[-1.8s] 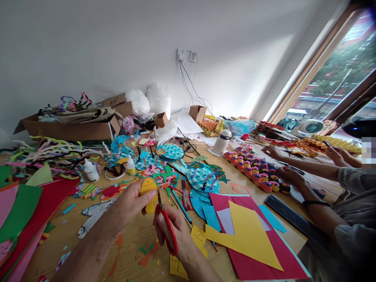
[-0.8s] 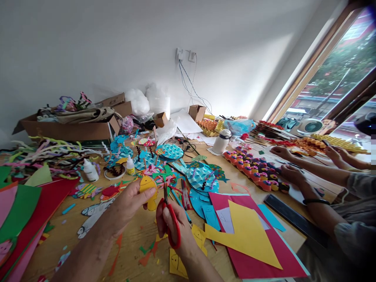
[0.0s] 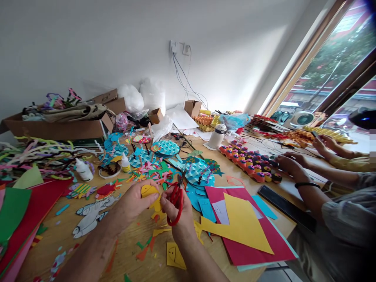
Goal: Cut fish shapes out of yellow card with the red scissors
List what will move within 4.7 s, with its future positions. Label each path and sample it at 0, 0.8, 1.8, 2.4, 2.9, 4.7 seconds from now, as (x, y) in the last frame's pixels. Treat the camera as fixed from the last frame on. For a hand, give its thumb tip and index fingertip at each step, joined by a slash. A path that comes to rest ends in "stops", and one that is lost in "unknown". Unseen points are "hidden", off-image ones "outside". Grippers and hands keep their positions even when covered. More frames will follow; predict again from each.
red scissors: (176, 199) (173, 200) (171, 203) (170, 196) (168, 200) (174, 197)
yellow card fish cutout: (150, 193) (149, 194) (142, 214) (143, 203) (129, 200) outside
left hand: (159, 195)/(157, 197) (153, 184)/(154, 190) (149, 194)/(155, 193) (145, 188)/(145, 190) (131, 183)/(137, 175) (15, 214)/(18, 211)
right hand: (161, 198)/(166, 194) (158, 201)/(162, 196) (153, 211)/(162, 203) (153, 205)/(162, 198) (154, 205)/(160, 202) (163, 198)/(168, 197)

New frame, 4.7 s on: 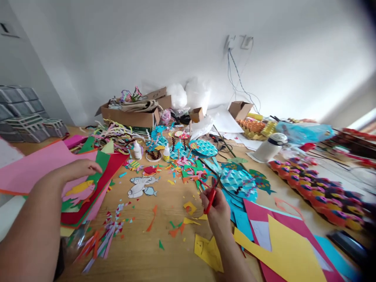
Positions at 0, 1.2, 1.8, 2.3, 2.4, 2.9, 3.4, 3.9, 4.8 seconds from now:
red scissors: (212, 195) (233, 234) (241, 200) (221, 178) (220, 177) (213, 181) (202, 218) (202, 221) (202, 221)
yellow card piece with fish outline: hidden (219, 245) (203, 194) (191, 170) (190, 168) (183, 163) (182, 162) (182, 162) (185, 166)
left hand: (106, 167)/(107, 166) (217, 245)/(223, 221) (211, 191)/(213, 190) (196, 172)/(200, 167) (194, 170)/(198, 164) (189, 166)/(194, 163) (189, 167)/(189, 168) (188, 168)/(188, 169) (192, 172)/(193, 174)
right hand: (201, 192)/(206, 194) (236, 239)/(231, 231) (223, 200)/(229, 197) (202, 179)/(210, 175) (202, 177)/(209, 173) (198, 178)/(201, 179) (194, 205)/(199, 224) (193, 207)/(199, 227) (192, 210)/(199, 229)

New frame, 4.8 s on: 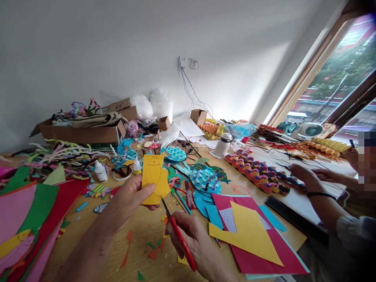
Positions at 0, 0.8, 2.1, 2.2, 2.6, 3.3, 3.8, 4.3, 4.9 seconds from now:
yellow card piece with fish outline: (154, 179) (155, 180) (158, 181) (158, 181) (160, 185) (162, 187) (160, 188) (163, 186) (166, 189)
left hand: (159, 184)/(162, 186) (159, 185)/(162, 186) (162, 191)/(163, 193) (163, 191)/(164, 193) (163, 195)/(166, 194) (164, 196)/(168, 199) (163, 191)/(169, 189) (166, 189)/(169, 186) (173, 191)/(172, 191)
right hand: (165, 223)/(174, 241) (167, 224)/(175, 241) (167, 222)/(180, 240) (167, 222)/(180, 240) (168, 223)/(178, 241) (168, 222)/(179, 240) (169, 223)/(181, 241) (167, 219)/(169, 237) (172, 216)/(164, 232)

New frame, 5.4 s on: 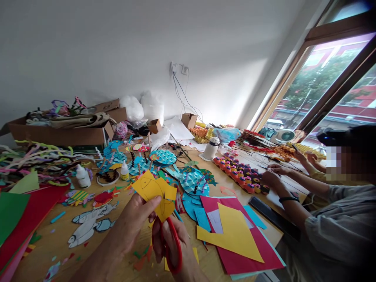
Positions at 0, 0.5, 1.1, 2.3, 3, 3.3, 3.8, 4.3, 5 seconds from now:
left hand: (163, 197)/(162, 198) (164, 197)/(164, 197) (163, 197)/(164, 199) (163, 198)/(163, 200) (164, 196)/(163, 201) stops
right hand: (163, 219)/(150, 237) (163, 220)/(152, 236) (163, 219)/(152, 235) (165, 221)/(154, 237) (162, 221)/(154, 239) (163, 221)/(155, 240) (163, 220)/(154, 239) (165, 221)/(157, 241) (164, 221)/(150, 237)

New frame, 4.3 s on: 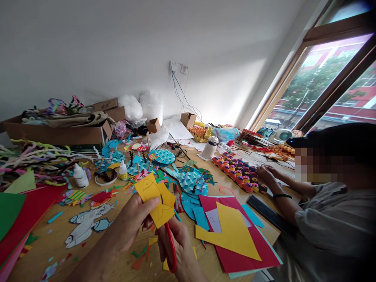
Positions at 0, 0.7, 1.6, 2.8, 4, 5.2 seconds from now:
yellow card piece with fish outline: (155, 200) (155, 202) (155, 204) (155, 209) hidden (156, 213)
right hand: (163, 221)/(155, 241) (162, 220)/(148, 236) (162, 220)/(146, 234) (161, 222)/(149, 237) (164, 223)/(152, 242) (163, 226)/(157, 245)

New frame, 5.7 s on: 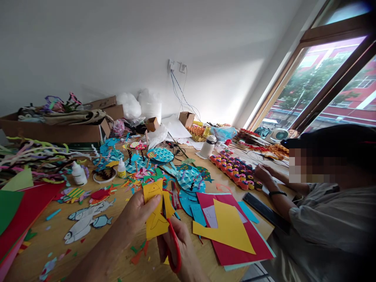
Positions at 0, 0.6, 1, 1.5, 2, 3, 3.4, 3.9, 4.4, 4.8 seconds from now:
yellow card piece with fish outline: (156, 209) (156, 209) (156, 209) (155, 210) (156, 211) (153, 215) (154, 215) (152, 215) (154, 217) (154, 218)
right hand: (164, 220)/(151, 236) (161, 222)/(152, 238) (162, 220)/(155, 237) (161, 219)/(153, 236) (162, 219)/(154, 236) (160, 222)/(162, 240) (161, 220)/(161, 237) (162, 221)/(162, 241) stops

